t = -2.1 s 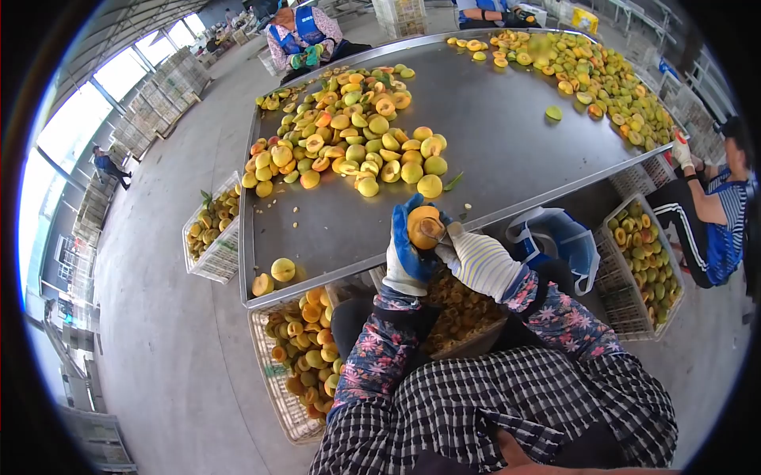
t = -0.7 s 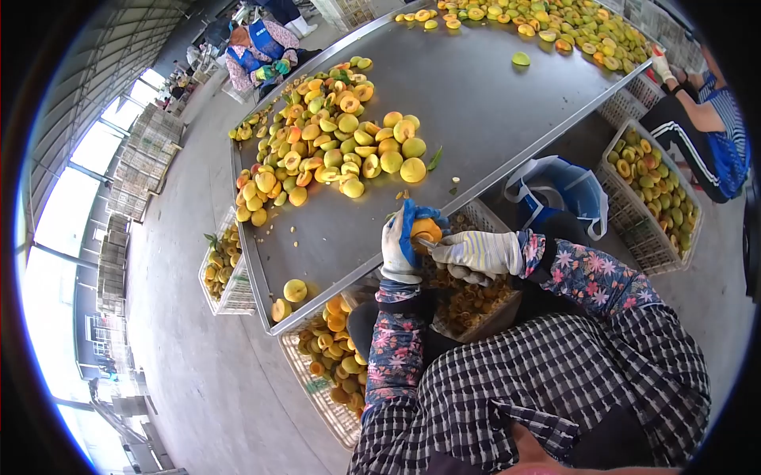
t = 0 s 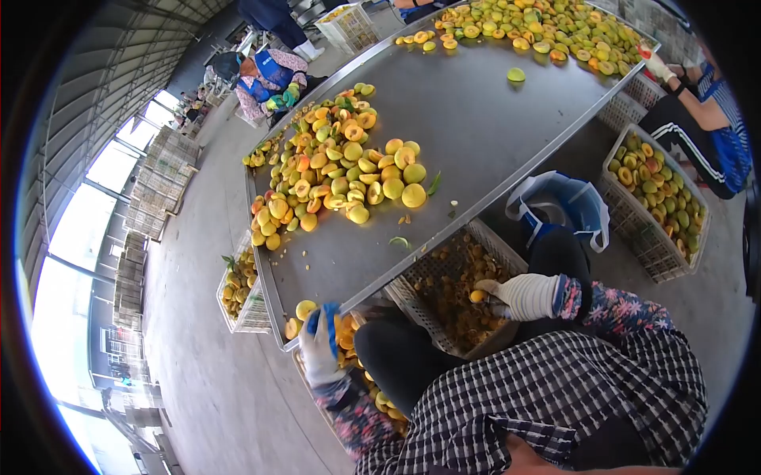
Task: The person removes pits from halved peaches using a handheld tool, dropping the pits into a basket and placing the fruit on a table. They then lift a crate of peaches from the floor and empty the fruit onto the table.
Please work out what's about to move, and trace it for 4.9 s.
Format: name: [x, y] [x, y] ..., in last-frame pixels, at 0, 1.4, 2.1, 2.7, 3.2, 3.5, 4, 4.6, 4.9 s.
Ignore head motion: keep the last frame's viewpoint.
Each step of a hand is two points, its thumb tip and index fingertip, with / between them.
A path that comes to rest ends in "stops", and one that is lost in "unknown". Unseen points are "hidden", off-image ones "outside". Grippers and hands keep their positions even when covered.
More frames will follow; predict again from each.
metal pitting tool: [493, 302] [426, 248] [415, 267] [414, 269] [441, 275] [488, 302] [483, 306] [474, 279] [419, 246]
peach half: [414, 195] [400, 247] [403, 261] [409, 261] [432, 253] [384, 282] hidden hidden hidden
peach half: [358, 214] [358, 214] [358, 214] [358, 214] [358, 214] [358, 214] [358, 214] [354, 211] [378, 241]
left hand: [332, 314]/[329, 308] [358, 239]/[388, 224] [378, 241]/[394, 241] [389, 236]/[410, 241] [412, 235]/[419, 233] [376, 268]/[377, 263] [321, 278]/[312, 269] [349, 205]/[352, 200] [337, 232]/[365, 220]
right hand: [498, 309]/[484, 288] [434, 263]/[437, 250] [423, 283]/[421, 277] [418, 274]/[428, 294] [444, 285]/[451, 300] [487, 309]/[490, 293] [487, 310]/[480, 291] [471, 284]/[470, 264] [431, 266]/[431, 248]

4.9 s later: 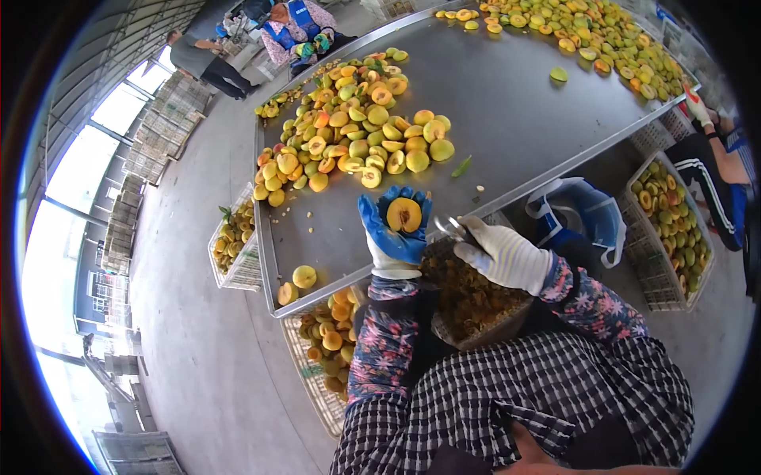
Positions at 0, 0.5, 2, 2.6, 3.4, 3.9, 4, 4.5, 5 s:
metal pitting tool: [452, 229] [453, 253] [463, 260] [468, 270] [518, 240] [437, 190] [416, 212] [455, 203] [468, 226]
peach half: [404, 215] [434, 238] [449, 251] [458, 257] [413, 262] hidden hidden hidden hidden
left hand: [361, 198]/[394, 191] [390, 221]/[433, 214] [424, 214]/[451, 226] [442, 216]/[457, 241] [384, 240]/[409, 243] [464, 275]/[449, 237] [500, 302]/[494, 251] [539, 314]/[550, 280] [549, 313]/[558, 291]
right hand: [462, 253]/[464, 233] [457, 264]/[457, 246] [467, 267]/[476, 290] [473, 282]/[478, 298] [522, 253]/[519, 252] [446, 195]/[433, 202] [430, 231]/[415, 234] [463, 223]/[450, 218] [476, 240]/[470, 223]

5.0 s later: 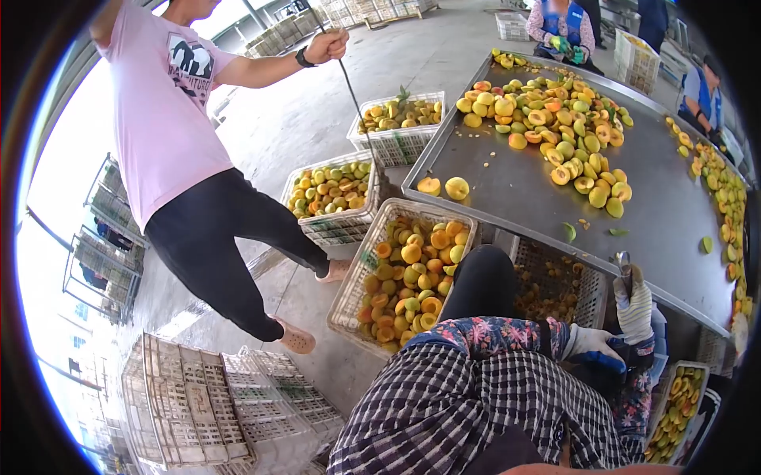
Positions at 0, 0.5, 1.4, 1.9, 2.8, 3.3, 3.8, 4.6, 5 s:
metal pitting tool: [623, 264] [634, 264] [622, 268] [607, 258] [595, 272] [584, 279] [586, 263] [586, 278] [584, 280]
peach half: [598, 197] [598, 197] [588, 192] [596, 245] [584, 256] [580, 256] [584, 245] [582, 255] [581, 263]
left hand: [618, 369]/[628, 362] [611, 258]/[613, 257] [593, 183]/[597, 182] [594, 216]/[609, 223] [579, 218]/[598, 235] [576, 225]/[589, 235] [576, 241]/[581, 228] [580, 228]/[594, 240] [581, 221]/[594, 251]
right hand: [621, 277]/[624, 264] [636, 275]/[622, 275] [628, 276]/[616, 271] [604, 274]/[610, 269] [592, 285]/[599, 273] [586, 291]/[594, 267] [581, 282]/[584, 264] [582, 287]/[579, 273] [577, 289]/[576, 278]

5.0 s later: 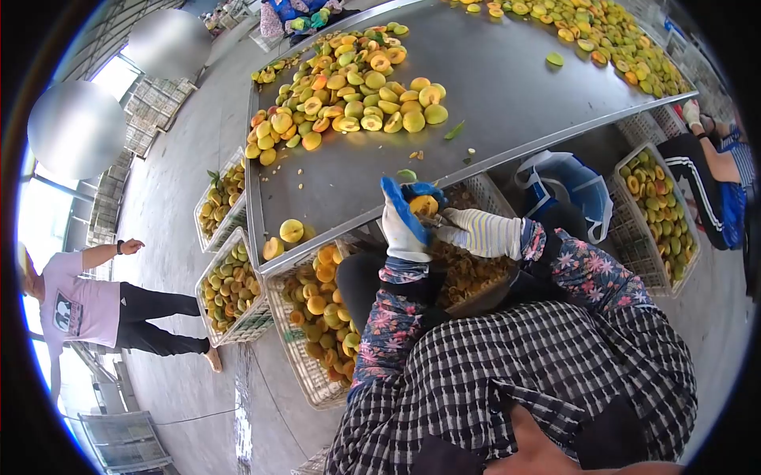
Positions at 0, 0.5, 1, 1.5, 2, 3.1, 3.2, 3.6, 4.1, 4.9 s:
metal pitting tool: [438, 220] [433, 220] [435, 213] [453, 223] [457, 218] [505, 174] [512, 175] [521, 146] [507, 166] [496, 162]
yellow peach: [414, 121] [414, 121] [414, 121] [414, 121] [420, 114] [368, 171] stops
yellow-green peach: hidden hidden hidden hidden hidden hidden hidden hidden [377, 147] [346, 153]
left hand: [386, 180]/[424, 188] [408, 171]/[434, 185] [392, 176]/[421, 181] [313, 253]/[303, 250] [422, 127]/[412, 102] [331, 241]/[329, 224] [322, 260]/[320, 245] [350, 235]/[345, 218] [390, 160]/[391, 150] [358, 172]/[376, 170]
right hand: [436, 235]/[431, 224] [444, 227]/[450, 244] [459, 218]/[459, 244] [475, 223]/[476, 239] [487, 206]/[483, 222] [500, 193]/[497, 200] [509, 191]/[505, 198] [516, 150]/[509, 137] [492, 148]/[489, 129] [365, 169]/[365, 156]

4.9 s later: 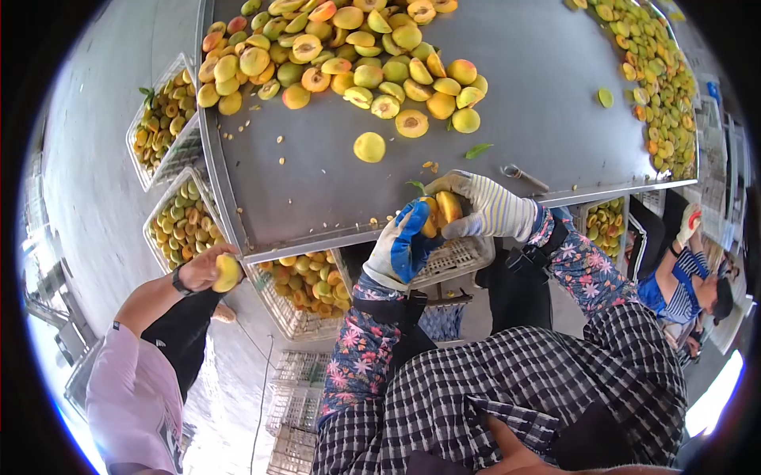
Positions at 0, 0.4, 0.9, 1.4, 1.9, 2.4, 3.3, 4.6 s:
yellow peach: [370, 147] [370, 147] [370, 147] [374, 180] [388, 208] [377, 195] [354, 205] hidden
yellow-green peach: [440, 213] [396, 203] [359, 203] [359, 203] [359, 203] [359, 203] hidden hidden
empty white plastic crate: [291, 454] [291, 454] [291, 454] [291, 454] [291, 454] [291, 454] [291, 454] [268, 441]
left hand: [415, 204]/[432, 198] [373, 205]/[390, 196] [360, 187]/[337, 177] [382, 175]/[377, 166] [387, 203]/[388, 189] [362, 189]/[365, 175] [317, 345]/[315, 340] [301, 389]/[297, 385]
right hand: [452, 235]/[434, 187] [416, 216]/[412, 182] [424, 217]/[420, 183] [402, 218]/[401, 174] [384, 236]/[382, 194] [404, 203]/[410, 169] [488, 204]/[488, 189] [241, 359]/[237, 347]

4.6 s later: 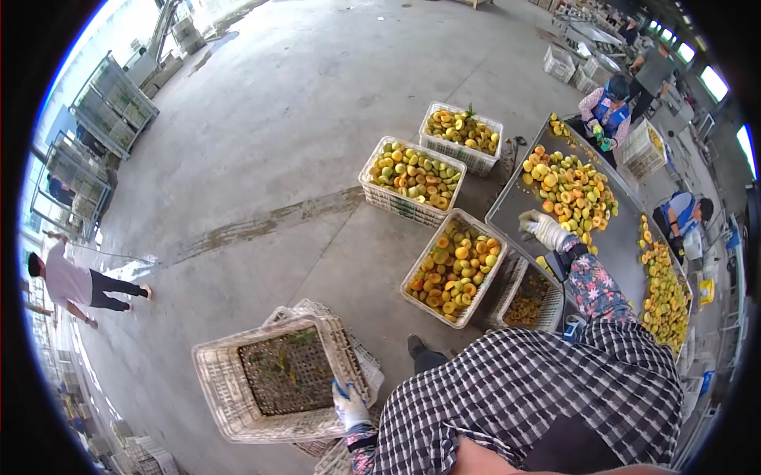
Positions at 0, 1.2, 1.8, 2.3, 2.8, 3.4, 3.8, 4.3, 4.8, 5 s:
empty white plastic crate: [279, 380] hidden hidden hidden hidden hidden [499, 305] stops
white crate of peach halves: [413, 178] [413, 178] [413, 178] [409, 184] [415, 180] [455, 137] [527, 130] [550, 173] [540, 187] [555, 176]
left hand: [351, 386]/[336, 383] [291, 161]/[295, 162] [361, 129]/[362, 134] [378, 149]/[375, 152] [380, 148]/[379, 150] [426, 95]/[423, 96] [508, 92]/[504, 93] [556, 148]/[549, 148] [571, 138]/[571, 140] [541, 130]/[543, 137]
right hand: [524, 224]/[521, 220] [435, 134]/[435, 136] [457, 166]/[463, 173] [463, 185]/[471, 191] [463, 177]/[462, 183] [500, 153]/[499, 161] [571, 156]/[567, 159] [584, 195]/[573, 193] [586, 202]/[574, 201] [583, 202]/[575, 208]

